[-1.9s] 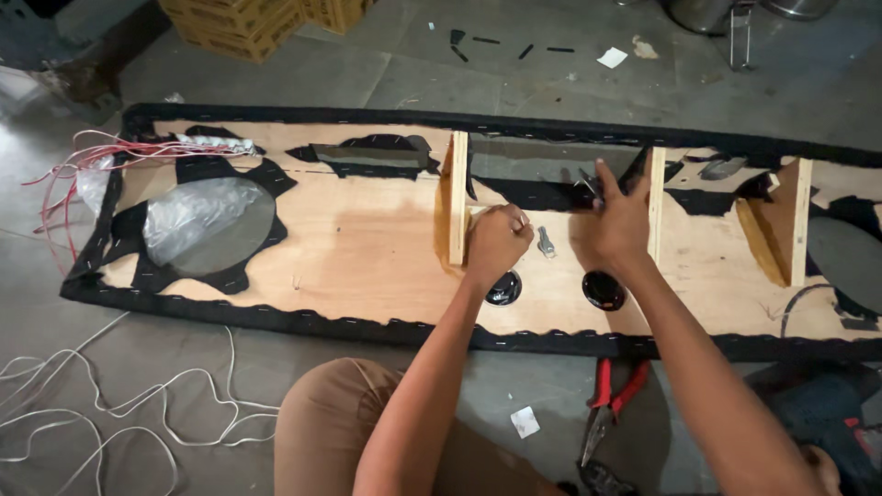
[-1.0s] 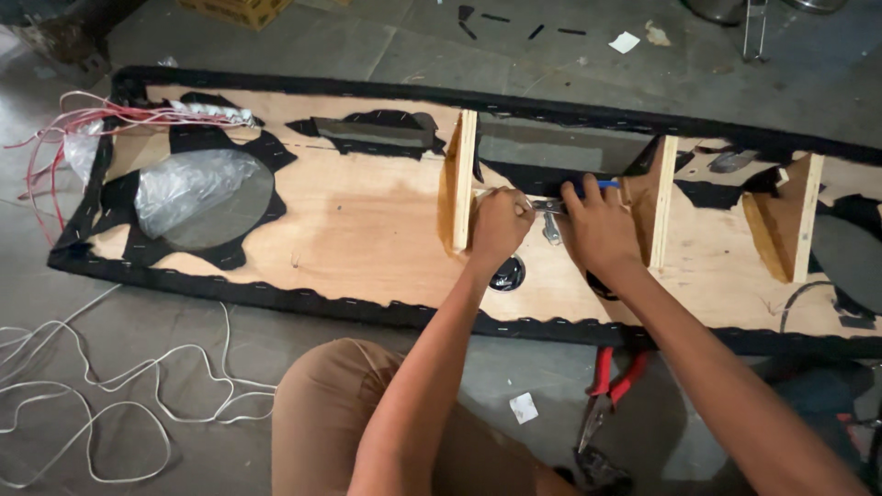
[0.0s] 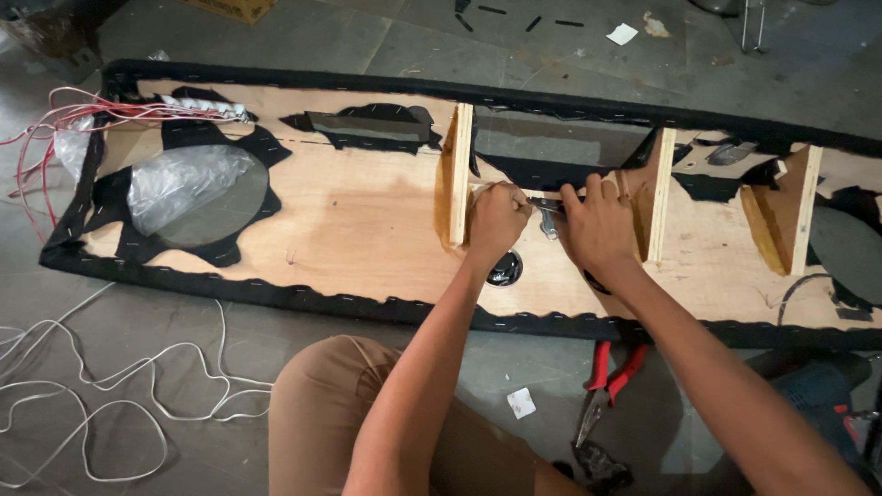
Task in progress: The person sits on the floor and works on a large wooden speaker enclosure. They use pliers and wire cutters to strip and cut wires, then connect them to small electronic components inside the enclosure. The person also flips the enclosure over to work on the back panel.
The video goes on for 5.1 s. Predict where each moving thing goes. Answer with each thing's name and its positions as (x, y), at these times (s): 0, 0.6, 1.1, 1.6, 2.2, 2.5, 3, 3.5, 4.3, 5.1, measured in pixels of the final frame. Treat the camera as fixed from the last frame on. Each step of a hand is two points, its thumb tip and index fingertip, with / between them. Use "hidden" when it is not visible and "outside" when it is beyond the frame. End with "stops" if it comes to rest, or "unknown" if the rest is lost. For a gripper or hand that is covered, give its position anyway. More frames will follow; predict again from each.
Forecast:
blue-handled wire cutters: (558, 204) (567, 205) (674, 166) (591, 276) (567, 386) (625, 261) (616, 217) (602, 200) (589, 217) (589, 227)
left hand: (530, 207)/(525, 204) (529, 205)/(527, 206) (535, 207)/(532, 210) (525, 199)/(519, 197) (525, 184)/(522, 185) (547, 222)/(562, 210) (550, 237)/(546, 224) (549, 237)/(541, 228) (547, 237)/(539, 228) (547, 223)/(540, 221)
right hand: (556, 215)/(567, 194) (568, 204)/(574, 195) (643, 156)/(644, 146) (593, 291)/(576, 275) (604, 398)/(567, 379) (634, 280)/(612, 259) (633, 253)/(604, 212) (618, 229)/(590, 208) (601, 230)/(592, 209) (585, 244)/(594, 241)

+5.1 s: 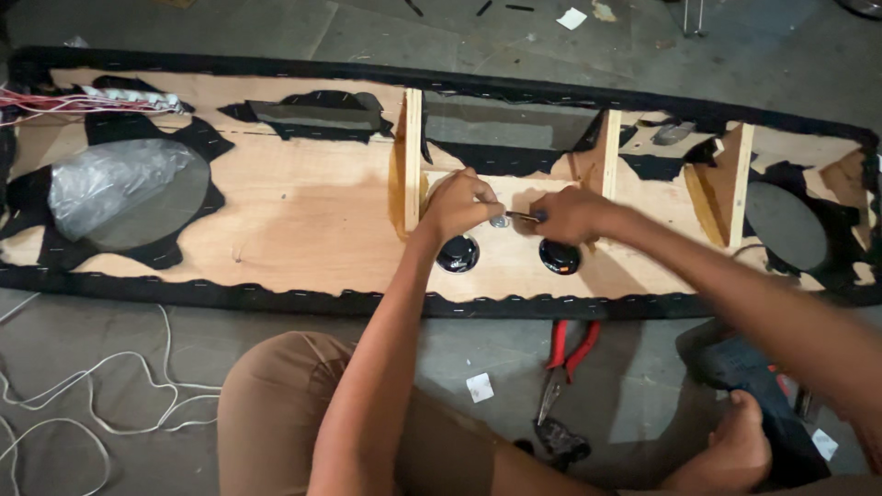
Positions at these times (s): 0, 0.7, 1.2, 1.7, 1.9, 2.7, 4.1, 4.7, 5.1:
blue-handled wire cutters: (537, 216) (555, 199) (551, 197) (549, 197) (546, 198) (539, 213) (572, 242) (667, 328) (666, 354)
right hand: (534, 233)/(543, 230) (569, 219)/(550, 194) (565, 217)/(547, 193) (562, 218)/(547, 197) (557, 217)/(551, 195) (562, 210)/(554, 205) (593, 253)/(588, 232) (683, 339)/(675, 329) (615, 382)/(589, 336)

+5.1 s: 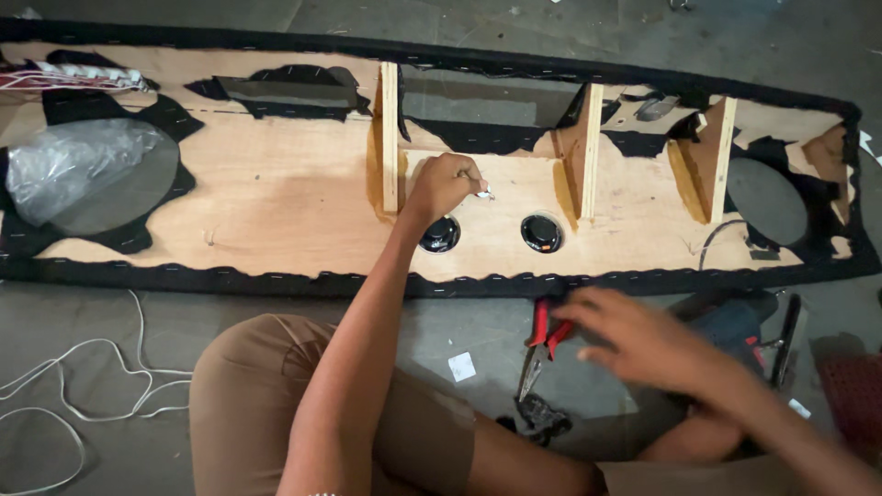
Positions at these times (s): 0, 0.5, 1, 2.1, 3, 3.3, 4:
blue-handled wire cutters: (632, 328) (624, 367) stops
red-handled needle-nose pliers: (542, 342) (544, 345) (584, 313) (543, 234) (518, 224) (513, 223) (555, 233)
right hand: (590, 358)/(564, 314) (557, 358)/(528, 330) (574, 316)/(549, 302) (547, 239)/(531, 247) (513, 219)/(508, 245) (505, 215)/(499, 238) (542, 228)/(542, 230)

